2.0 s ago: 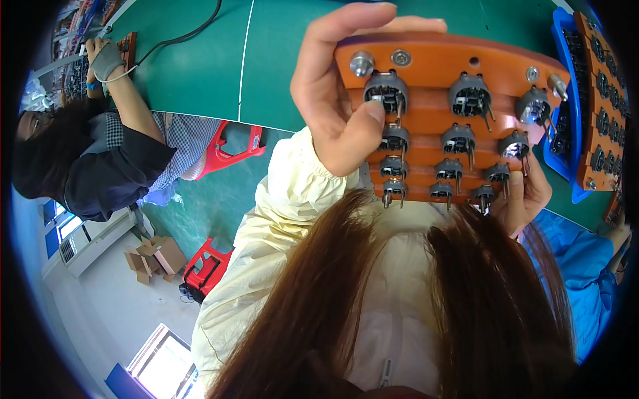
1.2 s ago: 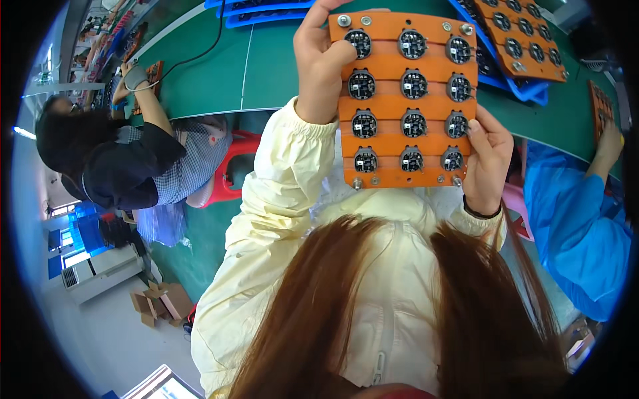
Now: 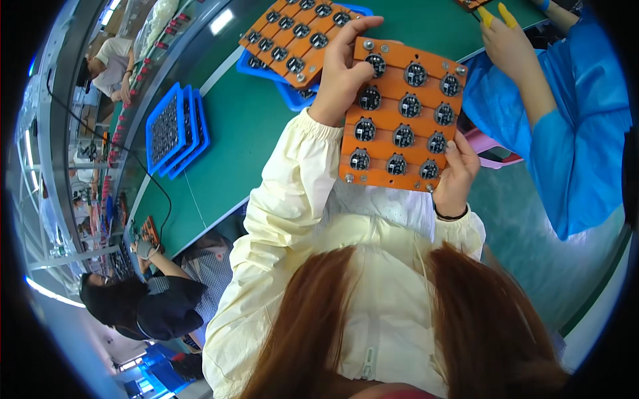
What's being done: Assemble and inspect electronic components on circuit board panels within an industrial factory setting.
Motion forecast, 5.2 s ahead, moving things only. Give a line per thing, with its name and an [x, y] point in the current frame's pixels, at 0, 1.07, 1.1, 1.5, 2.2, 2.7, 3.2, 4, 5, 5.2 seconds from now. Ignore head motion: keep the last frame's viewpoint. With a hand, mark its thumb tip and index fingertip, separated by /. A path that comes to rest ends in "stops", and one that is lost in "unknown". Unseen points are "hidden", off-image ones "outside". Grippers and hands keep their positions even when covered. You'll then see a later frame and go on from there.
orange panel with twelve round components: [405, 118] [412, 135] [412, 134] [405, 137] [410, 139] [401, 141] [397, 143] [390, 147] [353, 161] [312, 182]
left hand: [372, 66]/[381, 22] [382, 89]/[395, 33] [383, 89]/[396, 34] [378, 90]/[390, 62] [378, 95]/[389, 83] [376, 84]/[379, 76] [376, 91]/[379, 82] [372, 93]/[373, 82] [296, 126]/[289, 110] [249, 154]/[241, 137]
right hand: [450, 142]/[444, 122] [442, 185]/[455, 164] [442, 185]/[455, 164] [437, 177]/[446, 161] [439, 181]/[450, 166] [436, 181]/[435, 164] [435, 182]/[434, 165] [437, 184]/[437, 169] [414, 194]/[409, 168] [383, 201]/[376, 176]

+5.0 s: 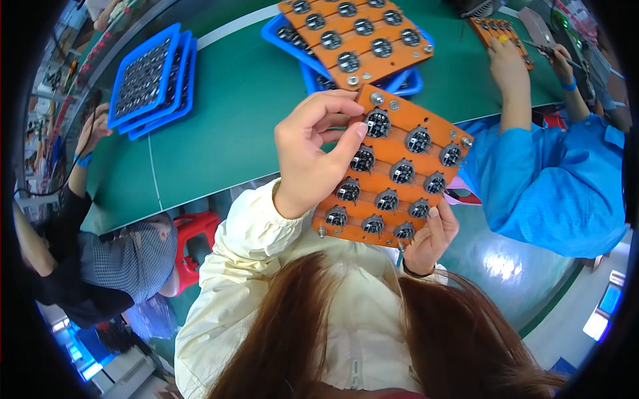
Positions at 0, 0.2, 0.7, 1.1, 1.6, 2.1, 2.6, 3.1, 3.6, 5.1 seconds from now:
orange panel with twelve round components: [393, 172] [351, 184] [280, 186] [277, 169] [277, 159] [271, 151] [270, 150] [268, 153] [268, 160] [234, 159]
left hand: [358, 128]/[355, 109] [300, 143]/[293, 123] [218, 153]/[226, 128] [214, 148]/[229, 127] [213, 155]/[234, 126] [204, 151]/[240, 128] [205, 164]/[232, 142] [213, 181]/[231, 157] [230, 203]/[237, 183] [179, 133]/[207, 141]
right hand: [432, 209]/[430, 185] [406, 211]/[403, 187] [348, 197]/[340, 171] [337, 172]/[329, 151] [336, 156]/[328, 136] [325, 144]/[316, 132] [323, 140]/[318, 129] [320, 142]/[316, 131] [315, 144]/[305, 136] [257, 187]/[248, 192]

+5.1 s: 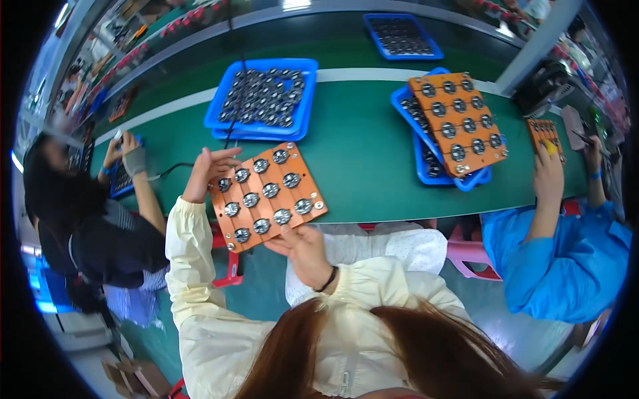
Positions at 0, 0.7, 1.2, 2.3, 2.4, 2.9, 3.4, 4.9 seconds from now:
orange panel with twelve round components: [264, 195] [247, 174] stops
blue tray of round components with white liner: [401, 37] [401, 37] [401, 37] [401, 37] [401, 37] [401, 37] [348, 30] [424, 145]
black power cable: [188, 165] [188, 165] [188, 165] [195, 122] [201, 121] [221, 102] [235, 162] [235, 162]
left hand: [204, 149]/[236, 158] [215, 199]/[200, 178] [214, 194]/[198, 179] [203, 121]/[201, 116] [201, 126]/[198, 120] [208, 112]/[202, 98] [299, 35]/[293, 32] [369, 59]/[378, 55]
right hand: [285, 226]/[274, 227] [243, 224]/[234, 211] [295, 217]/[285, 218] [285, 222]/[280, 192] [284, 220]/[275, 190] [268, 209]/[264, 182] [341, 239]/[340, 224] [535, 158]/[503, 138]

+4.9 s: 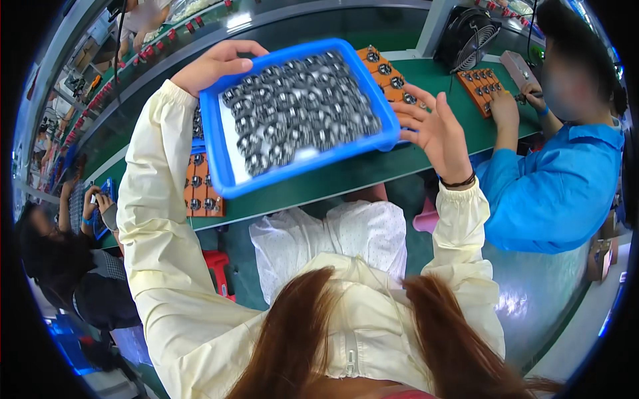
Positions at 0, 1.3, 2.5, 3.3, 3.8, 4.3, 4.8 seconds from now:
orange panel with twelve round components: [389, 82] [389, 82] [368, 89] [398, 98] [426, 217] [371, 235] [363, 234]
blue tray of round components with white liner: [298, 113] [291, 153] [283, 199] [289, 177] [326, 124] [356, 107] [359, 110]
left hand: [252, 63]/[265, 58] [230, 196]/[269, 150] [225, 228]/[248, 202] [226, 199]/[248, 167] [281, 123]/[300, 106] [323, 103]/[329, 94] [334, 105]/[312, 91]
right hand: [443, 93]/[408, 90] [437, 135]/[435, 123] [414, 91]/[420, 93] [463, 100]/[456, 92] [483, 234]/[471, 217] [436, 238]/[431, 221] [428, 235]/[426, 218]

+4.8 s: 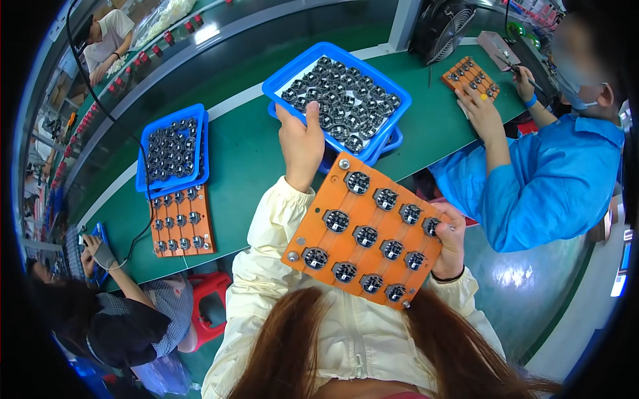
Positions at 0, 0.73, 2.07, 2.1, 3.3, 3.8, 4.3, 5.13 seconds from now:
orange panel with twelve round components: [366, 234] [307, 247] [271, 200] [273, 200] [274, 205] stops
blue tray of round components with white liner: [337, 100] [344, 125] stops
left hand: [311, 103]/[286, 93] [229, 223]/[297, 208] [215, 197]/[235, 164] [220, 195]/[237, 165] [231, 195]/[247, 169] unknown
right hand: [438, 224]/[431, 207] [342, 204]/[334, 191] [338, 216]/[341, 207] [339, 217]/[341, 209] [334, 237]/[335, 219] [335, 238]/[337, 220] [334, 240]/[337, 223] [331, 245]/[335, 222]

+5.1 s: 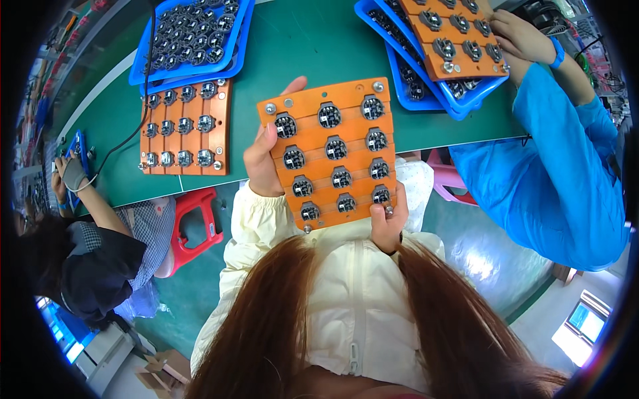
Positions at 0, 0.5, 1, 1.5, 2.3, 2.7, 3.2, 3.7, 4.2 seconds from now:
left hand: [273, 122]/[302, 86] [245, 112]/[303, 84] [247, 111]/[303, 84] [254, 103]/[307, 83] [248, 106]/[302, 85] [246, 110]/[294, 90] [254, 102]/[305, 84] unknown

